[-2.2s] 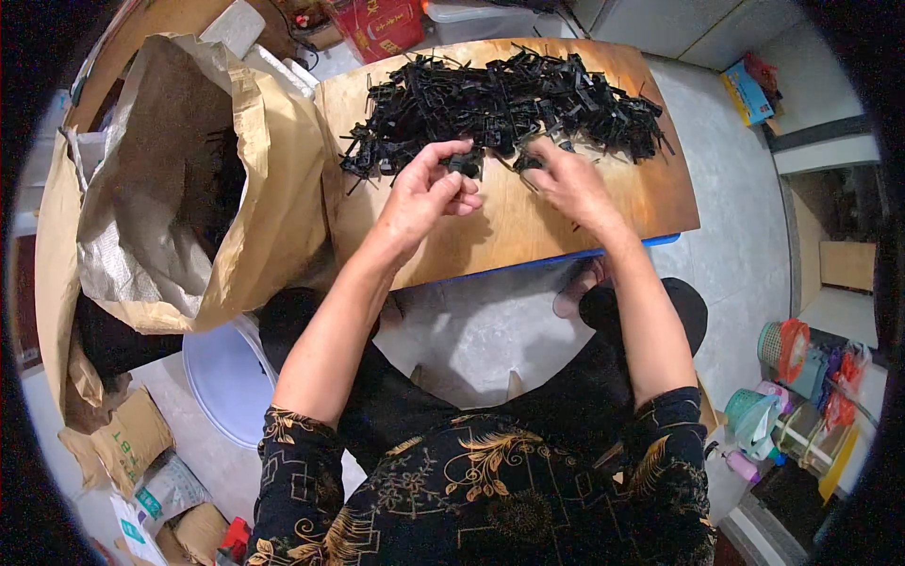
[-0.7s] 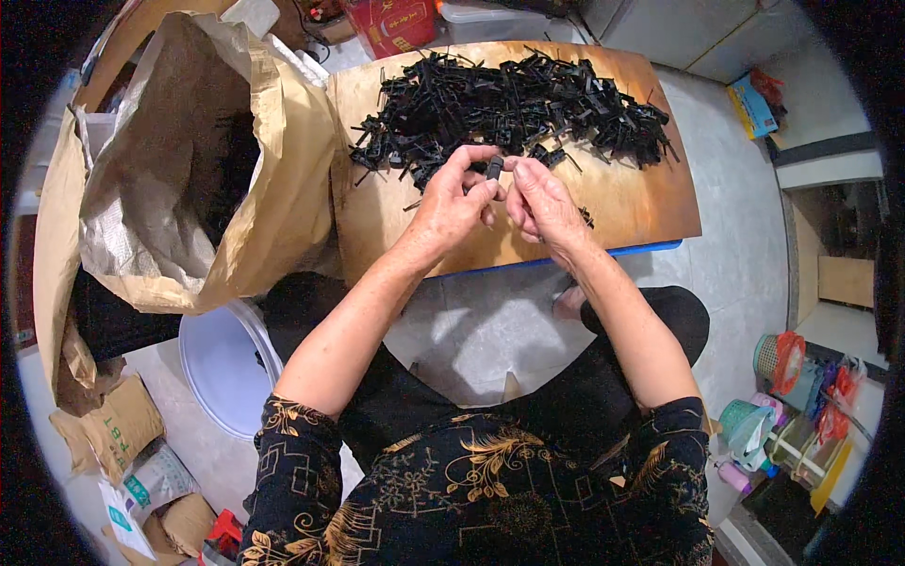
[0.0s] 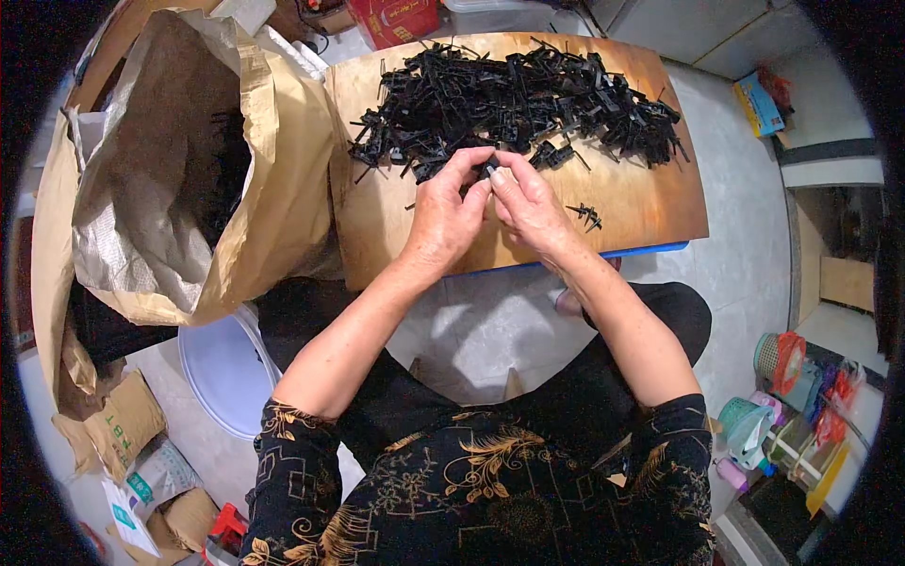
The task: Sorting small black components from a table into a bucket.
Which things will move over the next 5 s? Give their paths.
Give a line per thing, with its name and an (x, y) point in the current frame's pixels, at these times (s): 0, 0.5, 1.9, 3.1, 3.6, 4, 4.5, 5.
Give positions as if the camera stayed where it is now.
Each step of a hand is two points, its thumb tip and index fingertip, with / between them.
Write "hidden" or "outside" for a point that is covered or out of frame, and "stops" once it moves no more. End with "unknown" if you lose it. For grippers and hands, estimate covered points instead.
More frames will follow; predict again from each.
small metal trimming blade: (493, 171) (492, 174) (519, 355) (507, 265) (572, 161) (539, 136) (543, 163) (547, 205)
black plastic component: (489, 166) (483, 170) (486, 368) (491, 263) (283, 293) hidden hidden hidden
black plastic component: (543, 153) (543, 153) (543, 153) (543, 153) (543, 153) (522, 156) (524, 152) (521, 217)
left hand: (489, 182)/(490, 154) (480, 187)/(484, 156) (501, 384)/(503, 342) (498, 278)/(495, 253) (305, 299)/(284, 277) (228, 355)/(216, 338) (534, 298)/(533, 259) (533, 273)/(501, 196)
right hand: (495, 170)/(486, 156) (492, 174)/(479, 166) (500, 382)/(504, 372) (512, 276)/(507, 277) (556, 173)/(566, 159) (526, 143)/(536, 132) (524, 164)/(532, 141) (528, 227)/(522, 201)

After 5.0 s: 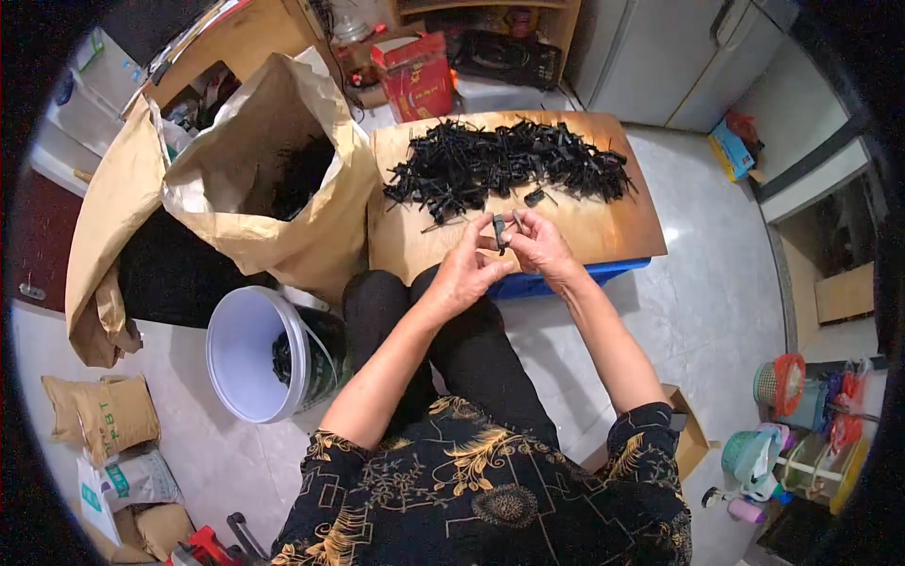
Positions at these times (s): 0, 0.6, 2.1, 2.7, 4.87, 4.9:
small metal trimming blade: (516, 221) (474, 247) (437, 236) (433, 229) (465, 240) (467, 240)
black plastic component: (499, 231) (447, 260) (426, 238) (413, 234) (458, 241) (460, 241)
left hand: (507, 266)/(485, 216) (463, 271)/(452, 246) (442, 250)/(434, 229) (429, 240)/(421, 223) (461, 249)/(462, 222) (461, 250)/(463, 222)
right hand: (502, 234)/(500, 220) (463, 261)/(457, 247) (443, 247)/(442, 245) (442, 233)/(436, 228) (470, 239)/(462, 234) (469, 239)/(461, 235)

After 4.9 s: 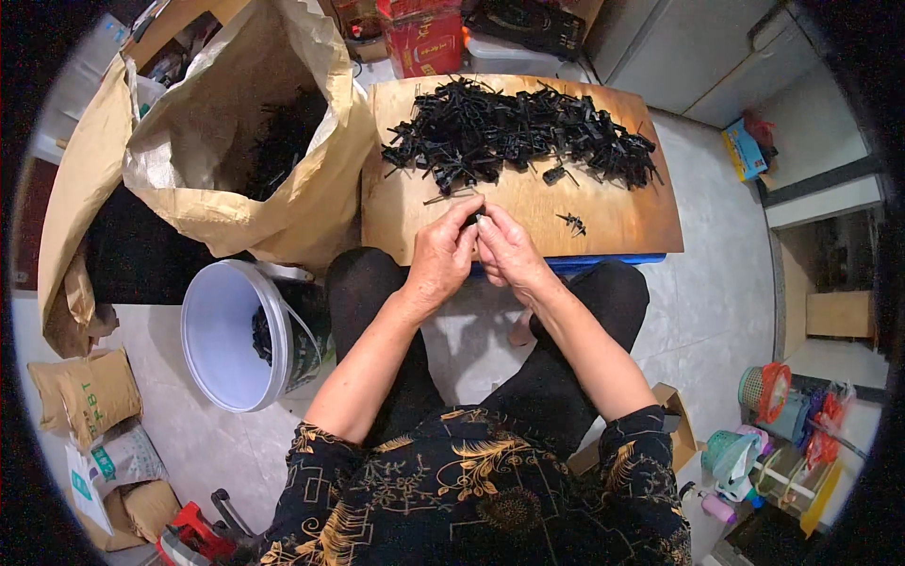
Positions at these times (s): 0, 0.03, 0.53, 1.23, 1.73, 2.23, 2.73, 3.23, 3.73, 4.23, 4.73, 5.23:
small metal trimming blade: (479, 218) (481, 218) (489, 217) (499, 216) (497, 226) (483, 223) (477, 220) (479, 227) (480, 223) (480, 218) stops
black plastic component: (472, 219) (474, 219) (453, 240) hidden hidden hidden hidden (448, 260) (453, 277) hidden hidden hidden
black plastic component: (554, 174) (554, 174) (531, 195) (492, 232) (487, 231) (472, 224) (469, 223) (460, 213) (484, 238) (482, 229) (476, 207) (476, 207)
left hand: (473, 228)/(478, 196) (474, 229)/(479, 197) (456, 207)/(457, 213) (506, 260)/(491, 201) (505, 247)/(497, 214) (491, 235)/(480, 216) (478, 232)/(469, 210) (464, 211)/(463, 193) (478, 232)/(492, 212) (486, 238)/(488, 208) (474, 223)/(475, 198) (471, 219)/(475, 192)
right hand: (486, 218)/(475, 210) (485, 218)/(474, 210) (554, 184)/(553, 171) (498, 224)/(498, 234) (501, 223)/(490, 233) (490, 228)/(491, 240) (480, 228)/(479, 232) (488, 225)/(481, 224) (491, 224)/(481, 222) (486, 222)/(477, 221) (487, 215)/(469, 215) (481, 211)/(469, 215)

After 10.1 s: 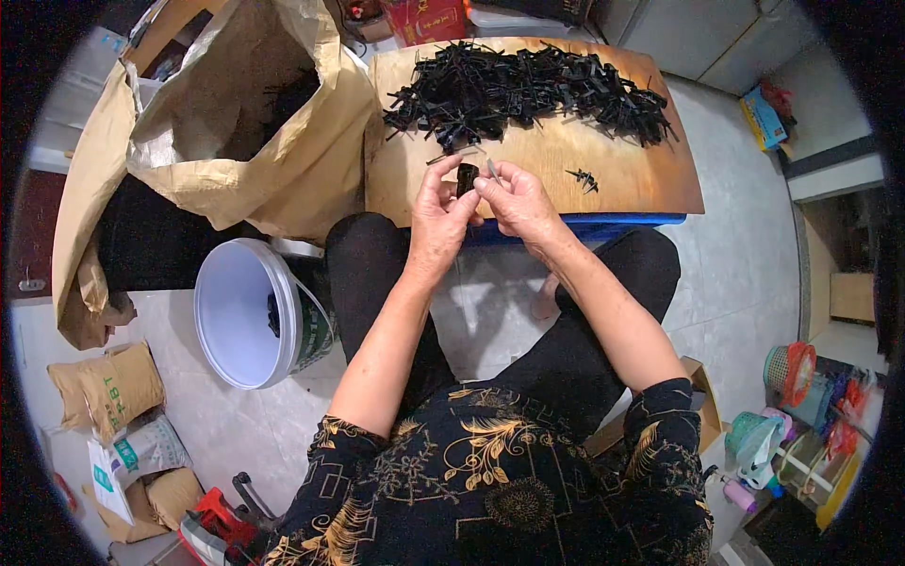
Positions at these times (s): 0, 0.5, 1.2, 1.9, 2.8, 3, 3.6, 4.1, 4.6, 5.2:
small metal trimming blade: (493, 171) (489, 173) (502, 159) (496, 164) (492, 173) (482, 174) (473, 182) (471, 182) (469, 181) (503, 159)
black plastic component: hidden hidden hidden (444, 235) hidden hidden hidden hidden hidden (403, 267)
black plastic component: (467, 178) (464, 191) (452, 185) (454, 183) (472, 192) (467, 184) (467, 176) (468, 175) (467, 178) (417, 203)
left hand: (479, 191)/(463, 159) (484, 202)/(475, 167) (474, 196)/(463, 168) (454, 179)/(451, 161) (478, 204)/(473, 182) (473, 198)/(467, 170) (470, 188)/(466, 166) (469, 189)/(467, 165) (465, 191)/(465, 164) (424, 217)/(413, 181)
right hand: (477, 178)/(478, 178) (473, 192)/(477, 187) (487, 180)/(487, 181) (481, 178)/(474, 175) (476, 186)/(472, 184) (478, 178)/(467, 178) (477, 182)/(465, 175) (476, 182)/(463, 175) (472, 181)/(459, 181) (504, 169)/(494, 163)

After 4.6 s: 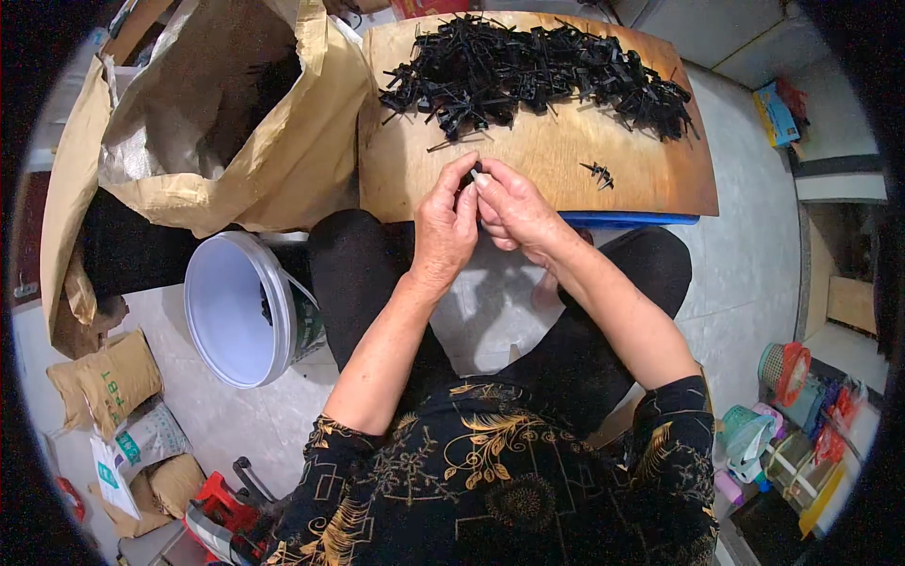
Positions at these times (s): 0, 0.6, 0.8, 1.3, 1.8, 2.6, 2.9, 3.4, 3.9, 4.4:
small metal trimming blade: (475, 174) (513, 150) (545, 127) (549, 107) (579, 102) (501, 76) (542, 87) (532, 135) (505, 168) (488, 173)
black plastic component: (472, 171) (418, 203) (286, 234) hidden hidden hidden hidden hidden hidden hidden
black plastic component: hidden hidden hidden hidden hidden hidden hidden (515, 144) (487, 169) (471, 173)
left hand: (470, 185)/(471, 155) (426, 221)/(412, 177) (294, 247)/(289, 213) (251, 263)/(234, 240) (431, 178)/(435, 163) (433, 187)/(435, 169) (460, 187)/(460, 170) (506, 190)/(480, 124) (505, 191)/(496, 150) (492, 188)/(482, 160)
right hand: (478, 175)/(464, 173) (515, 162)/(502, 153) (536, 137)/(538, 124) (545, 110)/(547, 121) (562, 103)/(565, 105) (490, 89)/(506, 76) (526, 94)/(531, 95) (522, 138)/(531, 153) (501, 174)/(502, 177) (498, 176)/(488, 192)

